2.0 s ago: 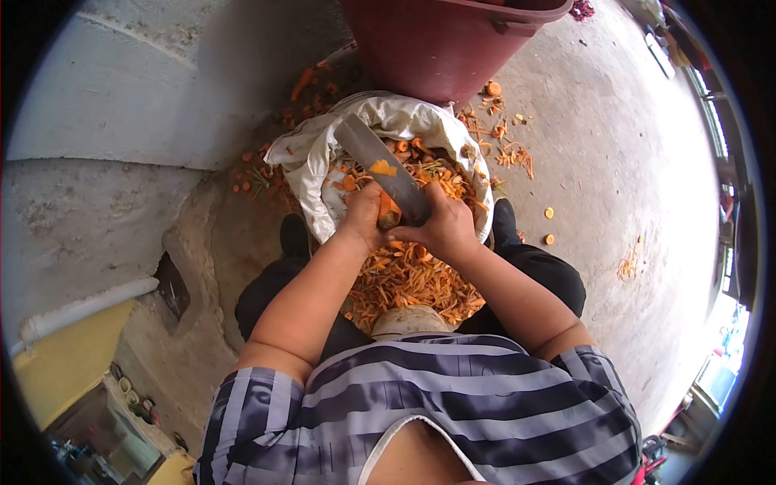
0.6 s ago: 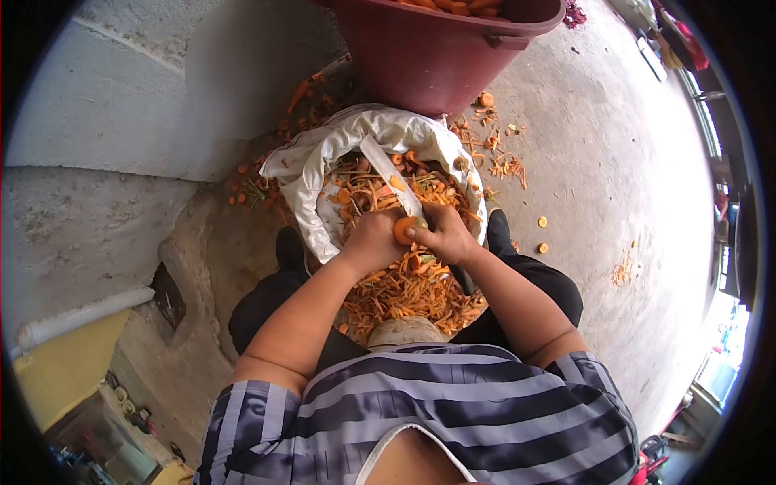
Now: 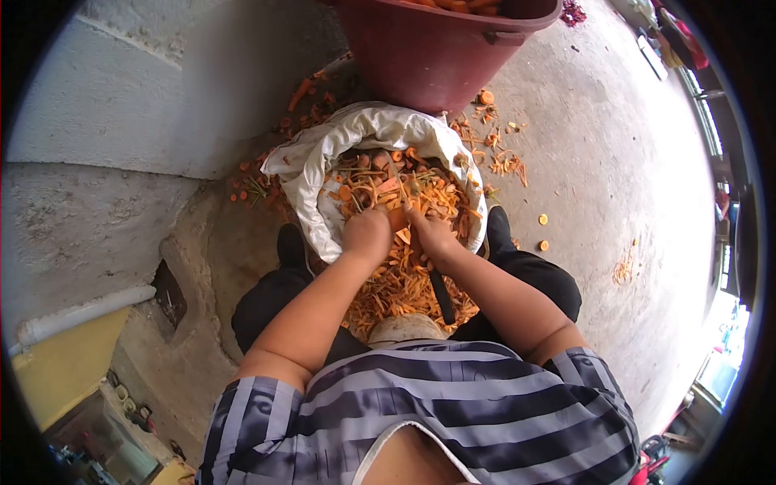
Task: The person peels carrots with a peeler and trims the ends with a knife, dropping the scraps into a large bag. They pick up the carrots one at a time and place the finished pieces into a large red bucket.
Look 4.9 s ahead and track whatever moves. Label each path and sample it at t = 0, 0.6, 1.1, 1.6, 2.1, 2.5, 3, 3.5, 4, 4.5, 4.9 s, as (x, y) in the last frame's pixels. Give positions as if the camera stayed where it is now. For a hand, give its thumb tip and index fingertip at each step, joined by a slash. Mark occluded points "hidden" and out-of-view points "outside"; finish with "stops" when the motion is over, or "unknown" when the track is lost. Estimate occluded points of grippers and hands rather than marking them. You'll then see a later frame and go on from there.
large knife with black handle: (426, 242) (447, 228) (458, 199) (442, 209) (415, 176) (417, 204) stops
orange Y-shaped peeler: (388, 187) (388, 187) (388, 187) (388, 187) (388, 187) (365, 198) (428, 169) (417, 157) (393, 209) (395, 222) (440, 178)
thick carrot: hidden hidden hidden hidden (332, 166) (301, 212) (355, 189) (366, 196) (376, 210) (377, 225) (381, 226)
left hand: (389, 227)/(378, 219) outside (385, 216)/(378, 207) (387, 152)/(378, 146) (333, 170)/(334, 164) (300, 199)/(309, 187) (343, 204)/(349, 183) (354, 175)/(377, 180) (363, 191)/(386, 195) (370, 201)/(387, 203) (377, 204)/(391, 211)
right hand: (408, 209)/(412, 236) (439, 196)/(444, 221) (448, 201)/(446, 204) (427, 206)/(434, 213) (400, 205)/(400, 189) (374, 208)/(375, 192) (442, 184)/(439, 163) (437, 160)/(431, 144) (395, 172)/(402, 168) (388, 176)/(396, 174) (442, 141)/(441, 150)

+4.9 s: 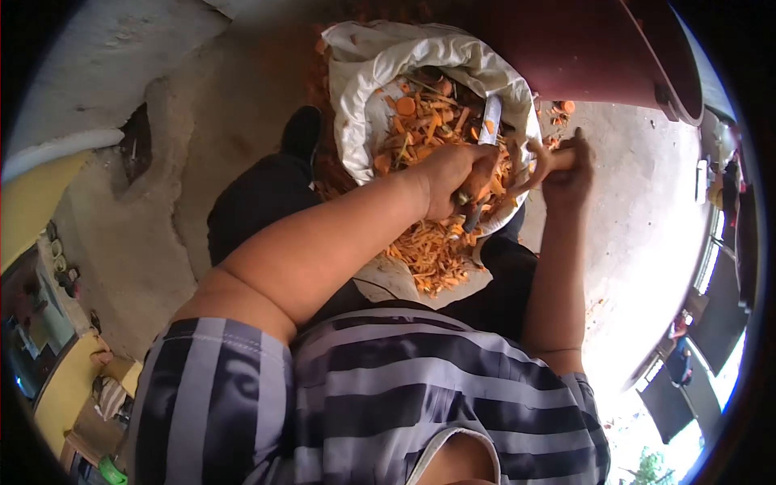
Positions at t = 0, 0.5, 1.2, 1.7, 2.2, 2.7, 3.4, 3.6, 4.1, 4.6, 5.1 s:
orange Y-shaped peeler: (546, 162) (528, 178) (545, 149) (542, 150) (544, 149) (543, 149) (517, 184) (521, 161) (539, 153) (542, 158) (494, 193)
thick carrot: (479, 176) (479, 175) (482, 193) (480, 190) (476, 193) stops
left hand: (491, 151)/(500, 168) (491, 144)/(504, 160) (498, 159)/(506, 179) (497, 153)/(504, 173) (493, 159)/(501, 174) (488, 159)/(501, 177) (481, 154)/(495, 174) (496, 161)/(502, 178) (485, 162)/(494, 180) (485, 161)/(501, 185) (491, 157)/(500, 172)
right hand: (578, 137)/(572, 143) (560, 135)/(558, 137) (580, 133)/(574, 133) (577, 130)/(573, 135) (577, 131)/(574, 136) (576, 134)/(573, 138) (552, 138)/(546, 140) (553, 131)/(549, 135) (567, 131)/(564, 134) (574, 134)/(569, 138) (532, 140)/(526, 139)

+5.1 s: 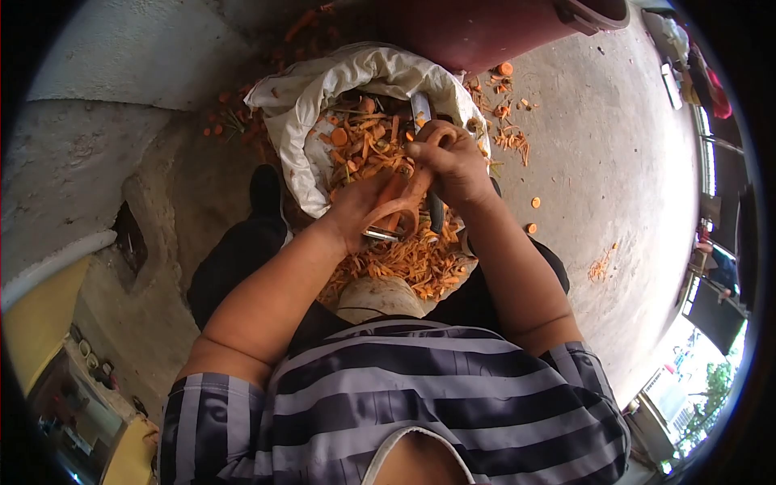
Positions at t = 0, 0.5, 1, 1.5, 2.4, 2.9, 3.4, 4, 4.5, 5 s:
large knife with black handle: (434, 200) (434, 200) (434, 200) (434, 200) (429, 162) (443, 189) (436, 151) (419, 145) (432, 143) (414, 149)
orange Y-shaped peeler: (411, 198) (420, 182) (456, 136) (452, 139) (393, 136) stops
thick carrot: (388, 206) (387, 215) (390, 210) (394, 199) (374, 171) (405, 181) (417, 172) (409, 172) (401, 168) (395, 174)
left hand: (392, 166)/(414, 175) (387, 166)/(404, 178) (391, 162)/(407, 184) (414, 212)/(416, 188) (390, 192)/(383, 161) (421, 205)/(414, 171) (425, 191)/(421, 174) (423, 179)/(418, 165) (401, 137)/(418, 139) (397, 145)/(418, 144)
right hand: (421, 134)/(422, 133) (426, 127)/(428, 131) (474, 100)/(476, 109) (466, 104)/(467, 110) (422, 188)/(441, 160) (432, 222)/(440, 190) (410, 190)/(439, 164) (414, 172)/(427, 175) (410, 200)/(447, 167) (403, 205)/(440, 172)

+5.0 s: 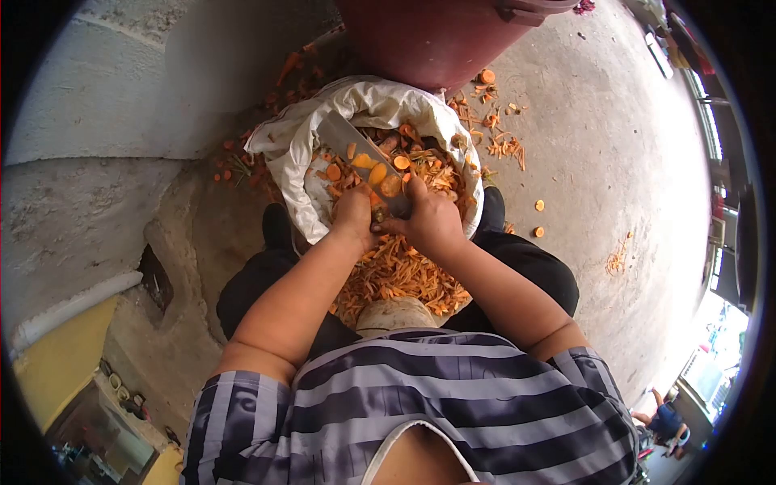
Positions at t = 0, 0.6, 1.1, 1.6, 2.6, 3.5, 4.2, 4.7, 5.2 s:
large knife with black handle: (383, 179) (407, 170) (391, 169) (441, 232) (433, 172) (419, 204) stops
orange Y-shaped peeler: (378, 166) (378, 166) (378, 166) (378, 166) (378, 166) (397, 173) (417, 157) (423, 139) (415, 174)
thick carrot: (375, 204) (395, 192) (392, 199) (378, 188) hidden hidden hidden hidden hidden
slender carrot: hidden hidden hidden hidden hidden (347, 128) (375, 169) (363, 175) (387, 204)
left hand: (372, 177)/(392, 172) (400, 203)/(388, 184) (398, 211)/(392, 198) (388, 208)/(374, 186) (378, 149)/(374, 145) (354, 136)/(343, 118) (365, 158)/(376, 161) (355, 151)/(381, 160) (379, 176)/(402, 181)
right hand: (381, 231)/(413, 196) (389, 211)/(413, 170) (386, 213)/(417, 198) (430, 165)/(420, 198) (405, 179)/(420, 166) (398, 180)/(404, 173) (412, 165)/(425, 154) (455, 101)/(454, 95) (416, 124)/(427, 122)

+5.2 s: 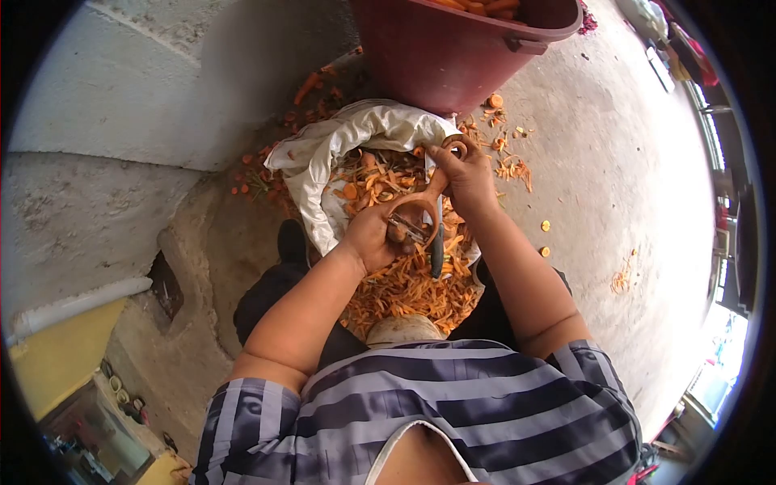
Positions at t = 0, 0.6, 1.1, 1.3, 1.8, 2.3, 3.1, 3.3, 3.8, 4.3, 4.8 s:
orange Y-shaped peeler: (430, 194) (443, 179) (470, 156) (423, 213) (420, 221) (427, 215) (436, 202) (421, 222) (424, 216) (440, 191) (456, 170)
slender carrot: (405, 221) (410, 222) (402, 220) (402, 223) (404, 226) (405, 241) (403, 234) (404, 237) (404, 243) (407, 239) (409, 239)
left hand: (398, 194)/(419, 200) (406, 203)/(428, 210) (399, 200)/(422, 204) (394, 196)/(417, 199) (400, 198)/(422, 201) (404, 203)/(425, 209) (404, 206)/(421, 209) (406, 204)/(424, 205) (407, 202)/(426, 208) (409, 206)/(427, 214) (409, 209)/(428, 217)
right hand: (433, 148)/(442, 147) (454, 140)/(459, 142) (494, 120)/(495, 126) (430, 156)/(438, 166) (424, 163)/(426, 167) (427, 165)/(433, 169) (440, 149)/(443, 156) (416, 173)/(420, 177) (419, 164)/(425, 169) (445, 146)/(449, 152) (468, 130)/(468, 138)

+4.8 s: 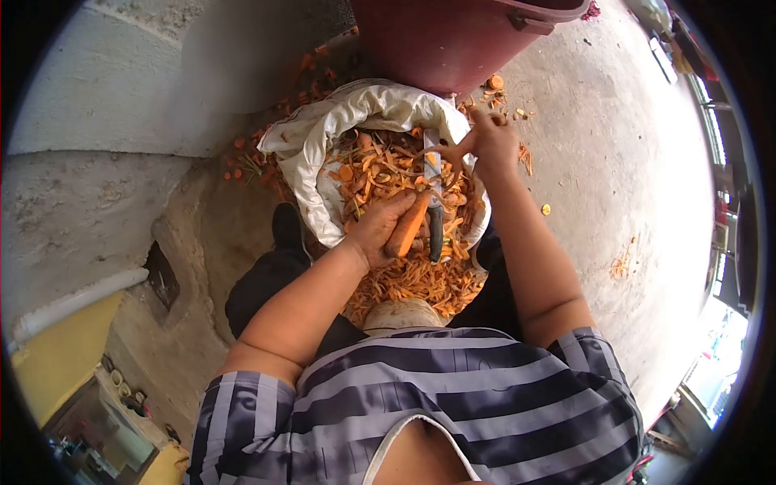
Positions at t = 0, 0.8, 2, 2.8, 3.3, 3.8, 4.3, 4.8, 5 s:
large knife with black handle: (434, 196) (434, 196) (434, 196) (434, 196) (434, 196) (426, 195) (415, 203) (416, 174) (414, 168)
orange Y-shaped peeler: (458, 150) (428, 190) (436, 174) (438, 163) (437, 155) (377, 141) stops
slender carrot: (409, 223) (400, 229) (404, 224) (405, 209) (394, 202) (366, 191) (384, 190) (402, 188) (396, 186)
left hand: (408, 191)/(428, 199) (405, 188)/(422, 198) (423, 218)/(425, 205) (410, 222)/(401, 208) (405, 221)/(394, 210) (377, 196)/(375, 179) (397, 208)/(384, 182) (404, 197)/(397, 180) (404, 192)/(396, 178)
right hand: (471, 109)/(470, 118) (427, 135)/(434, 146) (444, 120)/(449, 127) (444, 117)/(446, 128) (446, 116)/(449, 128) (425, 210)/(447, 199) (419, 214)/(424, 207) (406, 185)/(425, 199) (403, 180)/(417, 196)

